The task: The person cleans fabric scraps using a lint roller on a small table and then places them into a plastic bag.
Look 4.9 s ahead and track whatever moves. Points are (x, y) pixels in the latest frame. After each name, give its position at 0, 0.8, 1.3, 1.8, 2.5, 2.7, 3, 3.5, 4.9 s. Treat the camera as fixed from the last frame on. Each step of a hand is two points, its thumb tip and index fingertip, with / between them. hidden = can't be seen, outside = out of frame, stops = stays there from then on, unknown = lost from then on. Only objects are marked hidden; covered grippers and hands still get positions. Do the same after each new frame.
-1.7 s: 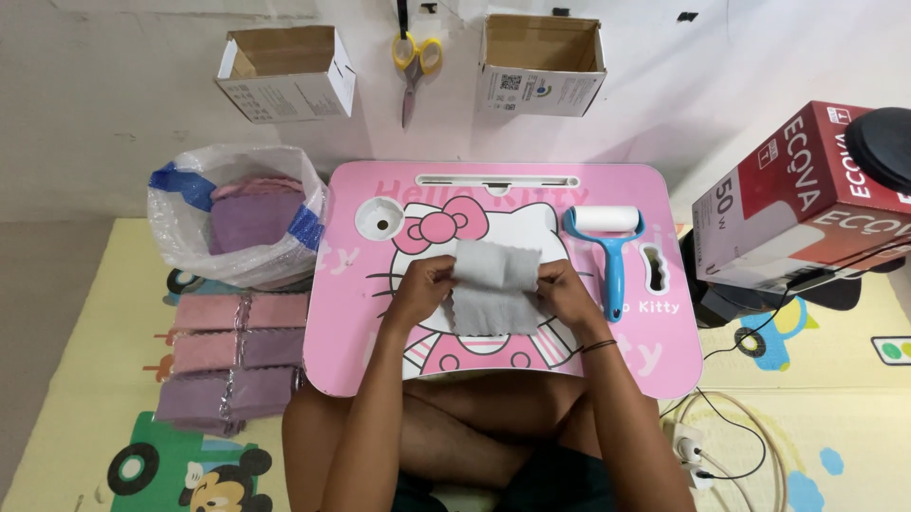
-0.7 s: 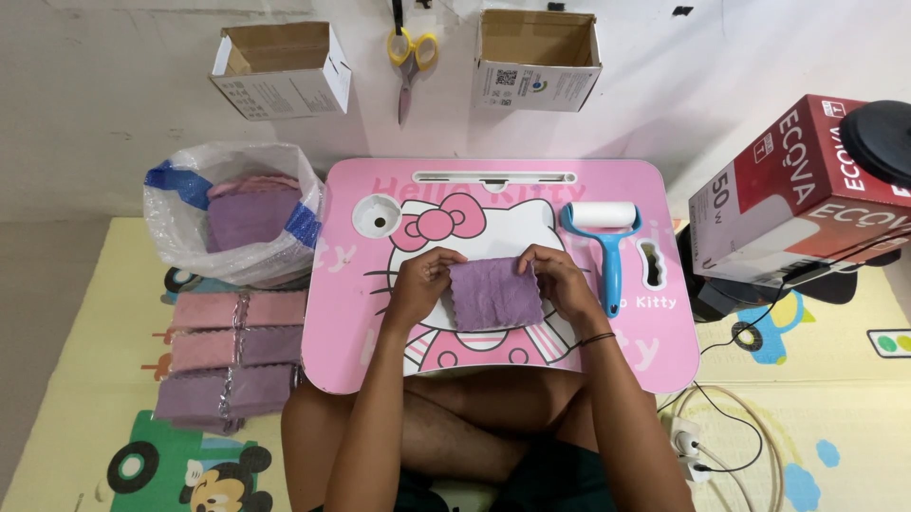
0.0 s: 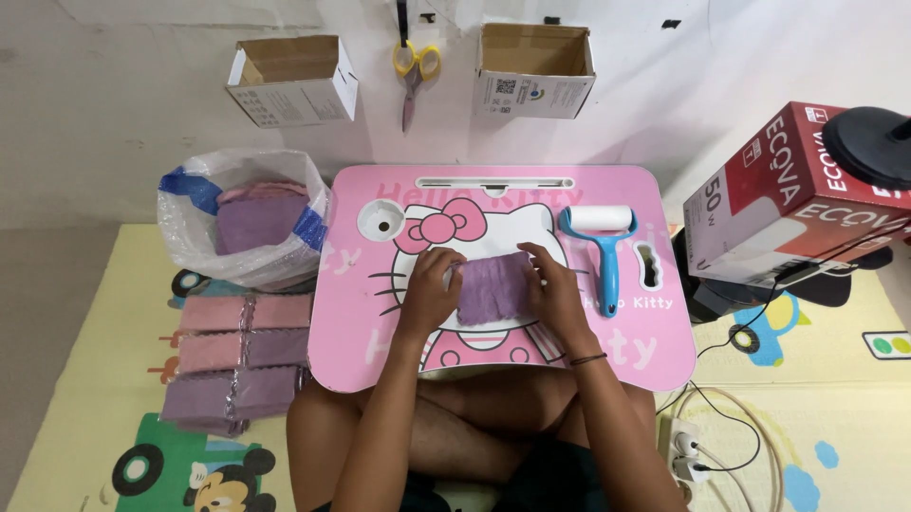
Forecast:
blue-handled lint roller: (605, 243) (534, 253) (550, 266) (552, 266) (515, 269) (491, 271) (488, 273) (558, 270) (507, 295)
left hand: (458, 268)/(466, 260) (447, 256)/(447, 251) (451, 264)/(450, 257) (452, 267)/(451, 259) (431, 257)/(444, 248) (422, 259)/(436, 244) (421, 257)/(435, 244) (458, 268)/(456, 264) (449, 268)/(457, 260)
right hand: (530, 270)/(520, 245) (565, 253)/(538, 245) (578, 261)/(555, 266) (577, 264)/(556, 270) (542, 269)/(522, 272) (517, 274)/(501, 281) (520, 275)/(502, 280) (586, 274)/(565, 274) (534, 297)/(515, 301)

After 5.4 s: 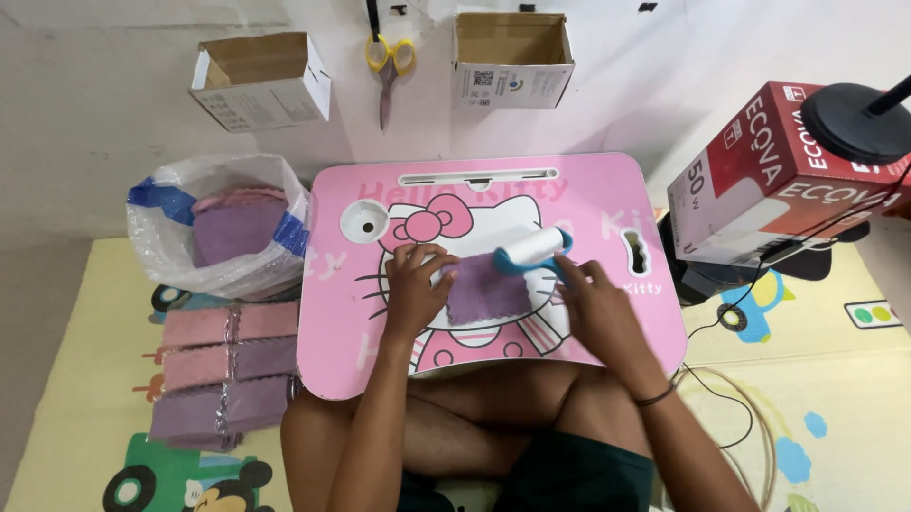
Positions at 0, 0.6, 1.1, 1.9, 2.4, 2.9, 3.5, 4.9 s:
purple and grey scalloped cloth: (487, 287) (476, 283) (473, 296) (471, 290) (471, 288) (472, 289) (458, 298) (480, 291)
blue-handled lint roller: (544, 265) (515, 312) (509, 288) (510, 294) (480, 302) (479, 299) (460, 277) (555, 270)
left hand: (454, 275)/(459, 263) (451, 276)/(452, 266) (448, 276)/(453, 266) (445, 275)/(452, 266) (433, 270)/(445, 262) (432, 271)/(441, 261) (401, 261)/(415, 250) (441, 269)/(444, 261)
right hand: (560, 291)/(553, 262) (524, 349)/(526, 306) (525, 324)/(516, 282) (527, 318)/(517, 286) (502, 318)/(482, 297) (504, 312)/(490, 300) (483, 286)/(470, 274) (584, 269)/(559, 264)

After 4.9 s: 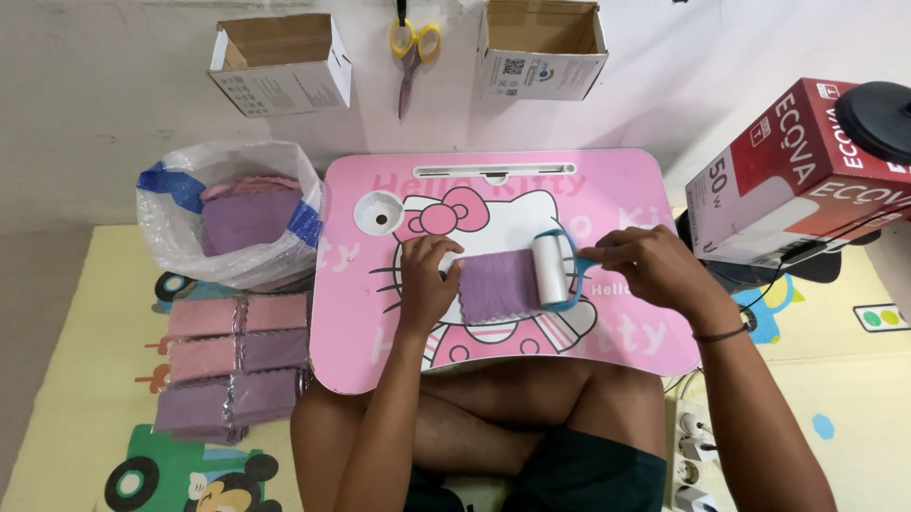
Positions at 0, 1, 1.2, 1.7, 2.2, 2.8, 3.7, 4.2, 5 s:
purple and grey scalloped cloth: (500, 284) (499, 284) (499, 284) (498, 284) (516, 242) (491, 273) (487, 280) (485, 275) (472, 266)
blue-handled lint roller: (578, 265) (614, 251) (605, 241) (609, 246) (609, 244) (558, 258) (515, 269) (519, 273) (557, 306)
left hand: (460, 262)/(463, 254) (467, 263)/(466, 255) (466, 262)/(460, 258) (468, 260)/(463, 257) (492, 264)/(510, 241) (467, 290)/(475, 266) (475, 303)/(458, 256) (479, 309)/(459, 256) (431, 282)/(446, 270)
right hand: (608, 263)/(582, 258) (627, 281)/(622, 255) (599, 269)/(613, 239) (604, 273)/(617, 242) (605, 273)/(618, 241) (564, 285)/(564, 252) (529, 293)/(520, 259) (535, 291)/(523, 261) (574, 335)/(567, 305)

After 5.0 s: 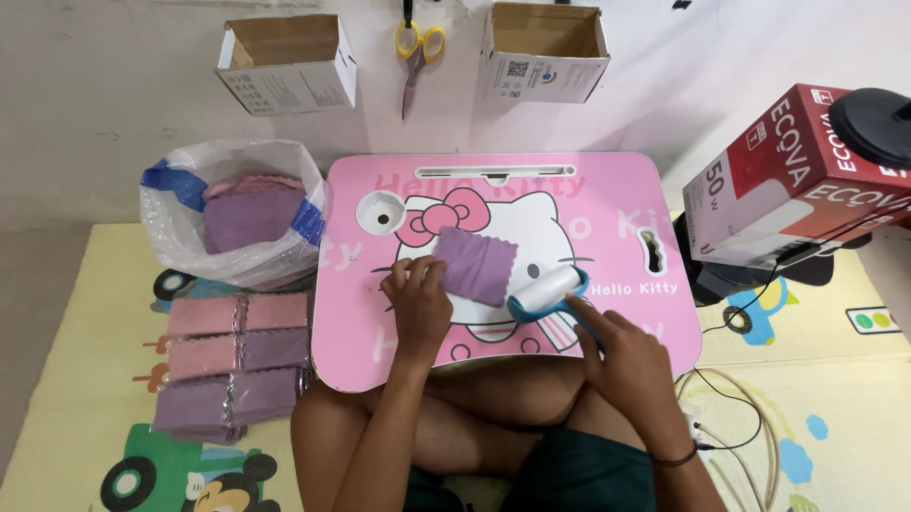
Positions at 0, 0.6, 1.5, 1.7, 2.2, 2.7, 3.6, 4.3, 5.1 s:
purple and grey scalloped cloth: (475, 266) (476, 279) (478, 267) (480, 267) (473, 266) (486, 292) stops
blue-handled lint roller: (559, 304) (482, 245) (521, 288) (519, 285) (515, 279) (521, 278) (495, 275) (512, 297) (586, 267)
left hand: (434, 281)/(449, 269) (448, 285)/(437, 252) (468, 308)/(446, 255) (468, 308)/(446, 253) (480, 307)/(443, 248) (443, 315)/(448, 248) (444, 280)/(454, 259) (437, 289)/(460, 264) (464, 283)/(452, 284)
right hand: (576, 333)/(569, 303) (503, 259)/(484, 236) (544, 307)/(526, 281) (543, 299)/(523, 273) (537, 298)/(520, 271) (550, 293)/(537, 286) (527, 282)/(500, 271) (540, 303)/(517, 300) (615, 290)/(601, 270)

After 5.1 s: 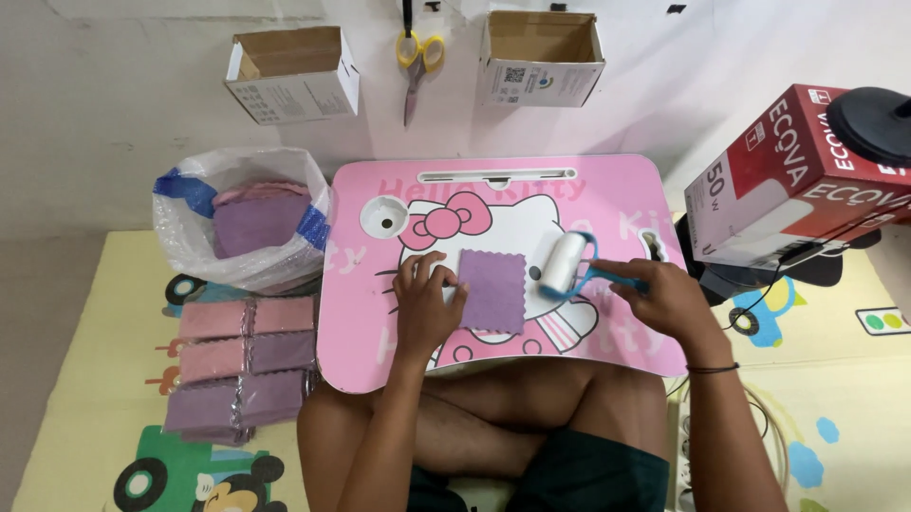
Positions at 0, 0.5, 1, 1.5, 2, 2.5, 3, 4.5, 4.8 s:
purple and grey scalloped cloth: (491, 292) (486, 293) (516, 274) (511, 283) (502, 284) stops
blue-handled lint roller: (588, 270) (606, 256) (605, 254) (609, 254) (530, 277) (567, 280) (560, 279) (538, 277) (596, 266)
left hand: (466, 286)/(454, 287) (459, 282)/(451, 283) (512, 276)/(514, 263) (482, 309)/(484, 292) (460, 291)/(467, 266) (461, 291)/(467, 263) (458, 291)/(464, 262) (464, 286)/(459, 262) (458, 285)/(458, 270)
right hand: (617, 293)/(603, 273) (611, 280)/(609, 251) (612, 277)/(608, 248) (617, 277)/(612, 247) (554, 286)/(532, 270) (600, 288)/(571, 273) (592, 288)/(564, 272) (566, 289)/(549, 278) (624, 288)/(605, 261)

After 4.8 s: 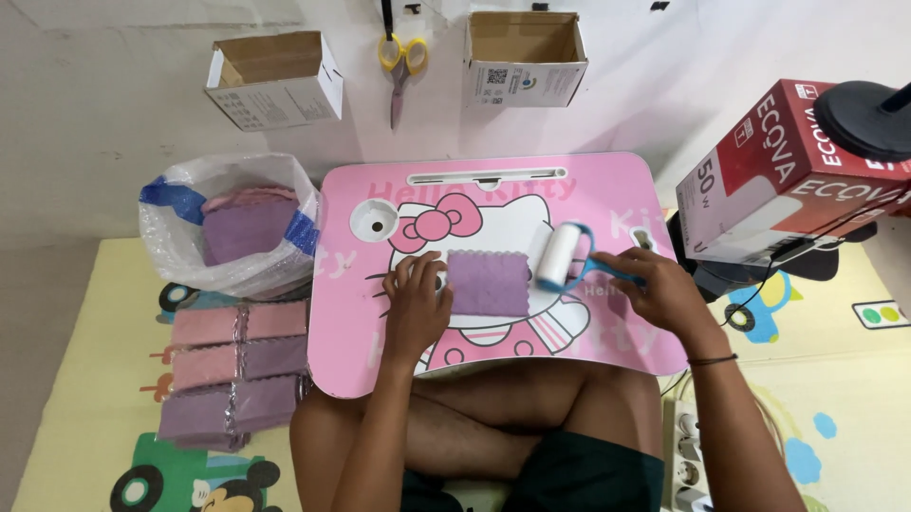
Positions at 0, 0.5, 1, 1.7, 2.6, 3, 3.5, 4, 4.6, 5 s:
blue-handled lint roller: (587, 265) (594, 243) (597, 243) (597, 243) (597, 243) (597, 243) (600, 245) (514, 280) (550, 273) (570, 271)
left hand: (449, 287)/(449, 272) (452, 280)/(442, 280) (477, 251)/(473, 228) (471, 280)/(477, 269) (466, 290)/(474, 305) (469, 289)/(481, 289) (471, 287)/(478, 277) (464, 292)/(465, 285) (468, 295)/(481, 281) (468, 293)/(481, 276)
right hand: (615, 286)/(596, 259) (590, 261)/(597, 239) (506, 297)/(511, 298) (518, 278)/(529, 294) (541, 297)/(514, 294) (538, 284)/(512, 287) (609, 262)/(611, 236) (543, 283)/(526, 288) (578, 276)/(553, 278) (600, 277)/(576, 276)

